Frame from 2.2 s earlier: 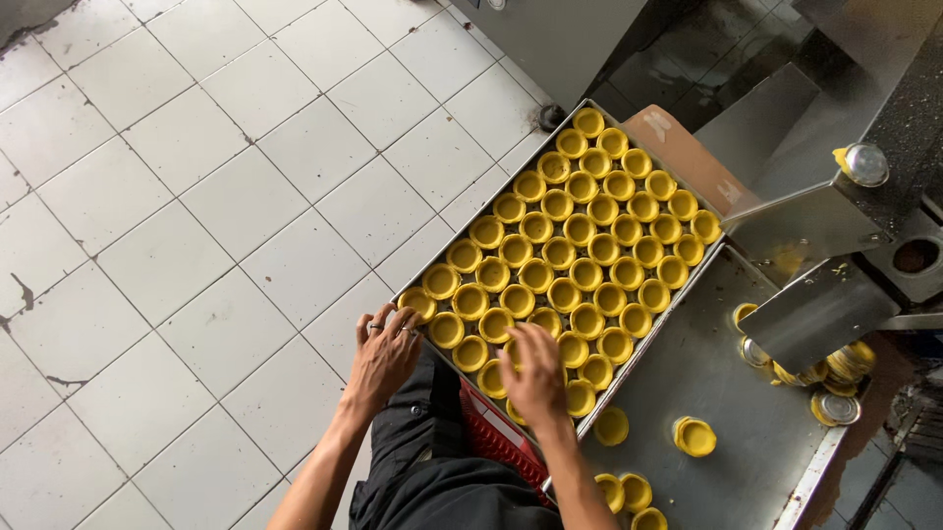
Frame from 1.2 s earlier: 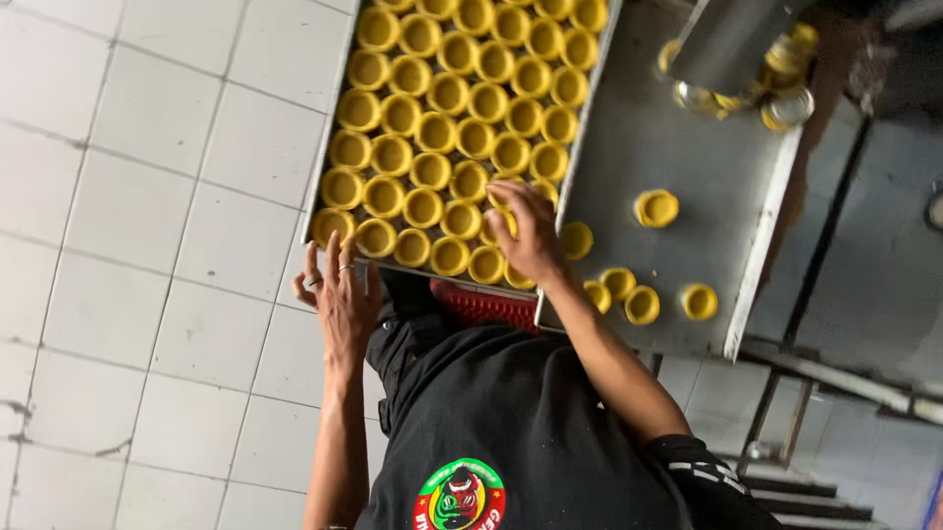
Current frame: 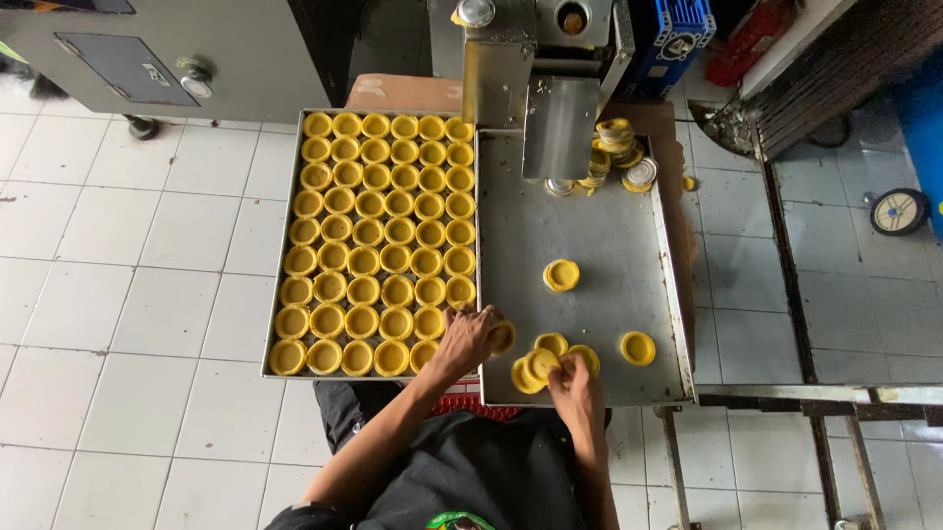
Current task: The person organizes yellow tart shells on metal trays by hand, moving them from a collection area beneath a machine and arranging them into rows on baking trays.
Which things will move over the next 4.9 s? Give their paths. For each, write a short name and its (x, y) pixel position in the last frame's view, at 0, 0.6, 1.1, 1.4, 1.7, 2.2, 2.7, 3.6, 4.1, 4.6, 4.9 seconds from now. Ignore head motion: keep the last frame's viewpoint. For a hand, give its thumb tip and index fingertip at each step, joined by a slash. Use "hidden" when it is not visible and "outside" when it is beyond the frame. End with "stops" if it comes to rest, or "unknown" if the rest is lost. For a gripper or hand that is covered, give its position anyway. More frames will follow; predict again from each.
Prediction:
yellow tart shell: (498, 337) (497, 358) (499, 356) (498, 359) (497, 359) (496, 358) (496, 358) (499, 348) (499, 369) stops
yellow tart shell: (528, 375) (528, 375) (525, 379) (526, 381) (518, 386) (511, 386) (513, 385) (528, 367) (533, 382) stops
yellow tart shell: (551, 346) (551, 346) (551, 346) (551, 346) (547, 350) (543, 361) (540, 362) (561, 384) stops
yellow tart shell: (544, 364) (589, 375) (621, 379) stops
yellow tart shell: (637, 347) (637, 347) (637, 347) (637, 347) (637, 347) (637, 347) (637, 347) (637, 347) (648, 349) (665, 381) (663, 383)
left hand: (502, 335)/(499, 329) (493, 372)/(499, 341) (520, 415)/(520, 389) (522, 416)/(514, 397) (516, 412)/(505, 396) (514, 411)/(499, 396) (513, 411)/(504, 398) (522, 402)/(523, 380) (528, 417)/(522, 399) (520, 429)/(508, 415) (519, 435)/(513, 413)
right hand: (552, 376)/(558, 370) (597, 375)/(602, 369) (602, 382)/(611, 370) (552, 353)/(554, 332) (542, 342)/(543, 336) (534, 350)/(539, 350) (552, 370)/(555, 361) (561, 407)/(566, 408) (629, 359)/(646, 336) (642, 388)/(655, 375) (619, 386)/(630, 372)

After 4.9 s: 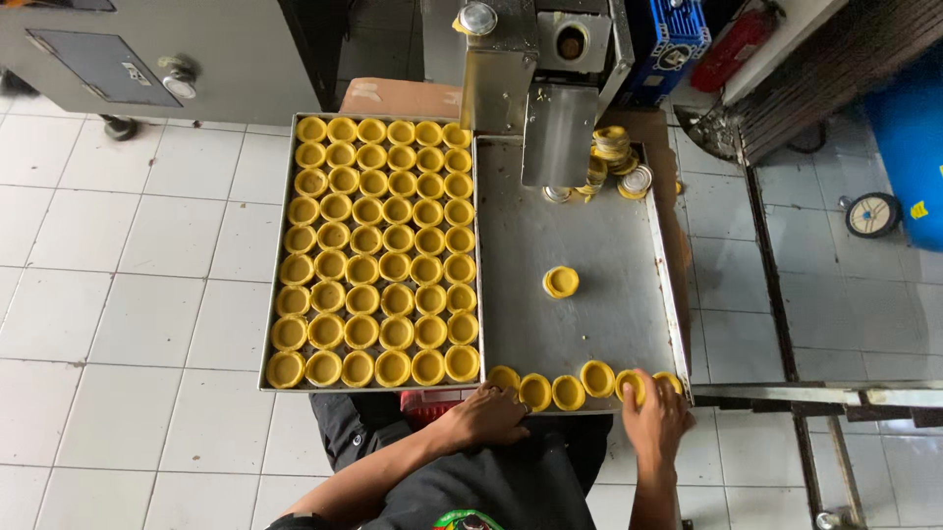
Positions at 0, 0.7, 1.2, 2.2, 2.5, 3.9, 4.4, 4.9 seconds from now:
metal tray full of tart shells: (377, 247) (377, 247) (376, 248) (375, 249) (378, 248) (325, 333) (391, 321) (551, 311)
left hand: (529, 441)/(521, 419) (525, 439)/(516, 422) (462, 388)/(471, 401) (362, 383)/(377, 375) (357, 382)/(375, 375) unknown
right hand: (626, 391)/(635, 377) (590, 409)/(591, 397) (597, 410)/(596, 399) (579, 406)/(572, 394) (535, 405)/(527, 397) (431, 333)/(395, 336) (517, 365)/(479, 346) (671, 500)/(651, 457)

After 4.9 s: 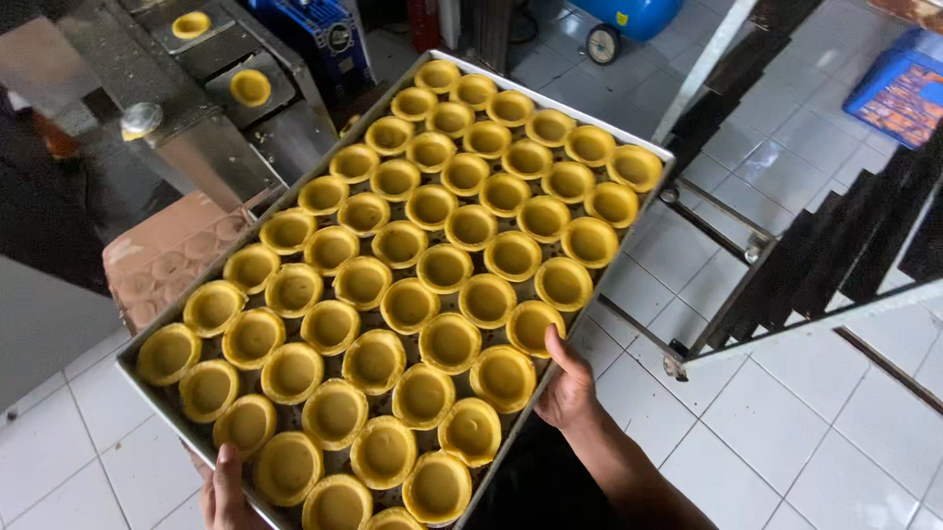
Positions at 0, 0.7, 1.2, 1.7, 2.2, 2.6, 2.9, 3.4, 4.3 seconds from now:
metal tray full of tart shells: (413, 287) (646, 326) (732, 322) (738, 195) hidden hidden hidden hidden hidden
yellow tart shell: (415, 259) (415, 259) (415, 259) (415, 259) (415, 259) (415, 259) (415, 259) (420, 262) (480, 277)
yellow tart shell: hidden hidden hidden (350, 214) (350, 214) (364, 209) (364, 218) (409, 342) (409, 342)
yellow tart shell: hidden hidden hidden hidden hidden (366, 156) (366, 156) (366, 156) (365, 197)
left hand: (257, 470)/(236, 457) (392, 370)/(386, 414) (528, 426)/(543, 423) (751, 319)/(737, 348) (550, 214)/(551, 216) (379, 213)/(345, 206) (381, 222)/(359, 209) (388, 257)/(371, 248) (388, 221)/(364, 201)
right hand: (553, 334)/(518, 318) (861, 457)/(833, 349) outside (741, 314)/(765, 267) (814, 231)/(785, 221) unknown

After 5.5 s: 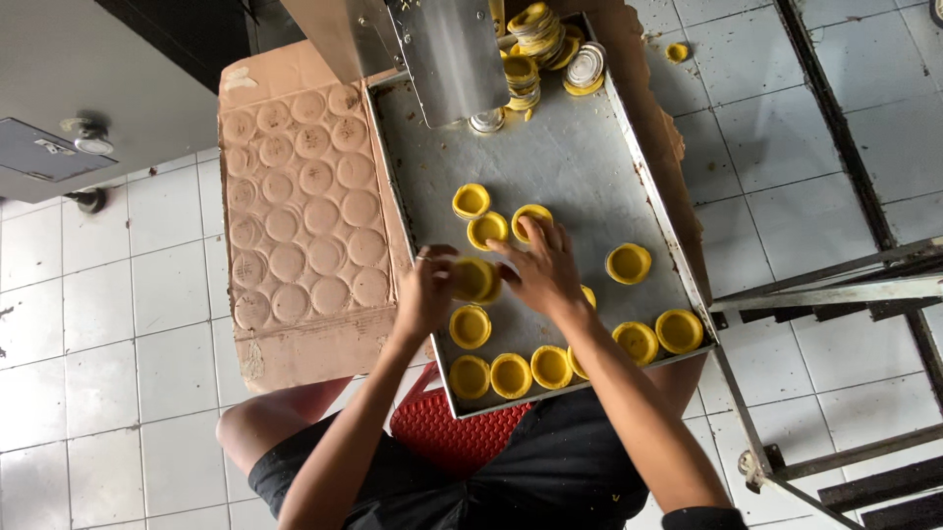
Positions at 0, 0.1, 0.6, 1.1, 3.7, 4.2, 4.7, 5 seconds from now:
stained metal baking tray: hidden hidden hidden hidden (648, 123) (715, 138) (784, 115) outside
yellow tart shell: (488, 231) (493, 228) (563, 252) (548, 275) stops
yellow tart shell: (471, 200) (471, 200) (461, 259) (498, 298) stops
yellow tart shell: (470, 325) (470, 325) (470, 325) (480, 323) hidden hidden (469, 343) (468, 347)
yellow tart shell: (470, 277) (483, 282) (526, 328) stops
yellow tart shell: (532, 224) (539, 219) (584, 220) (567, 240) stops
left hand: (459, 274)/(457, 256) (475, 281)/(472, 263) (444, 259)/(447, 241) (504, 335)/(496, 310) unknown
right hand: (500, 272)/(493, 246) (509, 272)/(501, 244) (569, 254)/(568, 231) (546, 305)/(541, 289) (649, 180)/(657, 166) (746, 194)/(741, 188) (823, 136)/(844, 119) (802, 112)/(783, 167)

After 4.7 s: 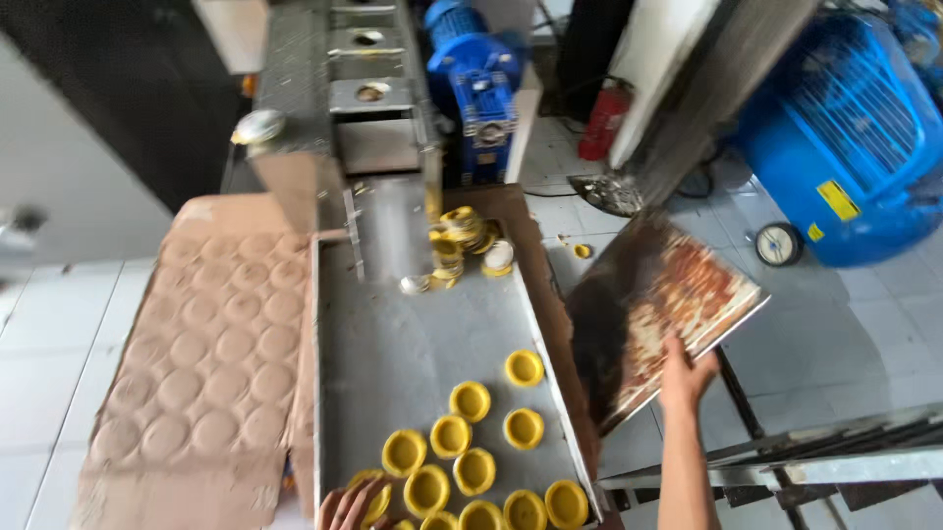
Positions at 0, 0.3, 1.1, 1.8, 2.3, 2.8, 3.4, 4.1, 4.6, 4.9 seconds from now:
stained metal baking tray: (656, 317) (749, 157) (57, 354) (192, 377) (220, 373) (208, 375) stops
yellow tart shell: (449, 436) (449, 436) (449, 436) (449, 436) (449, 436) (449, 436) (412, 396) (461, 431) (510, 285) (510, 285)
yellow tart shell: (404, 452) (404, 452) (404, 452) (404, 452) (404, 452) (404, 452) (404, 452) (404, 452) (407, 446) (388, 427)
yellow tart shell: (470, 400) (470, 400) (470, 400) (470, 400) (470, 400) (467, 395) (402, 402) (183, 495) (204, 484) (204, 465)
yellow tart shell: (525, 368) (525, 368) (525, 368) (527, 364) (495, 385) (224, 482) (176, 492) (129, 486) (148, 482) (147, 473)
left hand: (388, 508)/(385, 484) outside/(358, 468) outside outside outside outside outside/(186, 494) outside/(176, 511) outside/(196, 494) (192, 515)/(193, 476)
right hand: (674, 339)/(687, 329) (631, 325)/(626, 360) outside (522, 372)/(537, 353) (517, 389)/(529, 385) (430, 399)/(436, 384) (417, 405)/(430, 390) (450, 433)/(449, 414) (419, 462)/(431, 432) (386, 440)/(397, 423)

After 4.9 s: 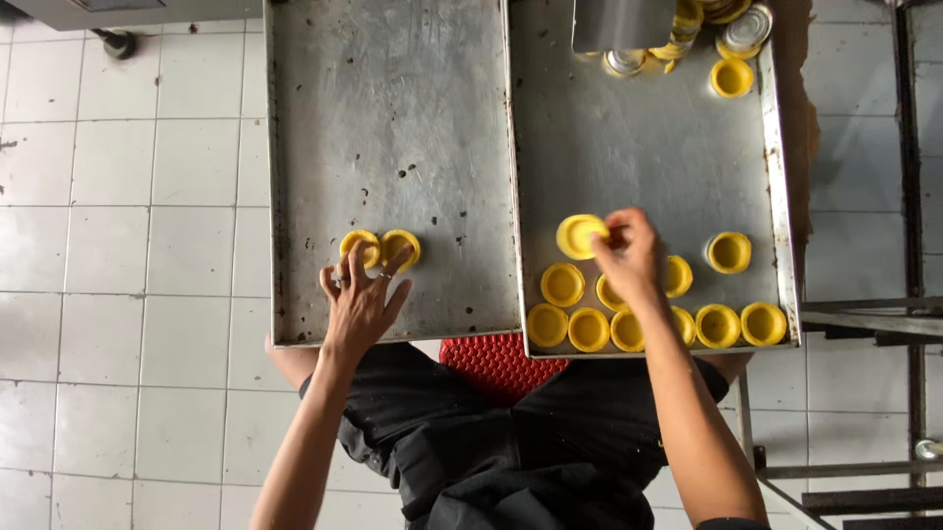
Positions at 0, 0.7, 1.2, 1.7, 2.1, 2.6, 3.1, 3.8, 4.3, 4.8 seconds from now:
yellow tart shell: (547, 325) (547, 325) (547, 325) (547, 325) (547, 325) (547, 325) (547, 325) (524, 272) (412, 198) (352, 158)
yellow tart shell: (728, 252) (728, 252) (728, 252) (728, 252) (725, 255) (680, 244) (492, 281) stops
yellow tart shell: (582, 236) (408, 295) (408, 295) (380, 268) (436, 293) (436, 293) (436, 293) (437, 294) (431, 284) (403, 174)
yellow tart shell: (561, 284) (561, 284) (561, 284) (486, 277) (450, 181) (349, 27) (355, 5) (361, 12) stops
yellow tart shell: (611, 290) (613, 291) (505, 234) (491, 211) (484, 206) (387, 15) (396, 2) stops
yellow tart shell: (399, 249) (469, 11) (472, 8) (476, 4) stops
yellow tart shell: (359, 249) (433, 21) (436, 16) (439, 10) stops
yellow tart shell: (673, 275) (673, 275) (673, 275) (673, 275) (673, 275) (673, 275) (673, 275) (673, 275) (673, 275) (660, 295)
left hand: (410, 288)/(407, 257) (492, 35)/(482, 4) (464, 81)/(464, 48) (412, 310)/(406, 265) (477, 246)/(484, 211) (408, 59)/(385, 16) (415, 21)/outside (436, 265)/(434, 263) (422, 324)/(418, 280) (402, 206)/(400, 173)
right hand: (583, 248)/(596, 233) (619, 295)/(617, 277) (564, 258)/(571, 233) (543, 275)/(549, 251) (736, 258)/(745, 220) (688, 257)/(702, 250) (575, 354)/(570, 324) (539, 278)/(541, 261) (500, 311)/(495, 285) (665, 286)/(678, 287)

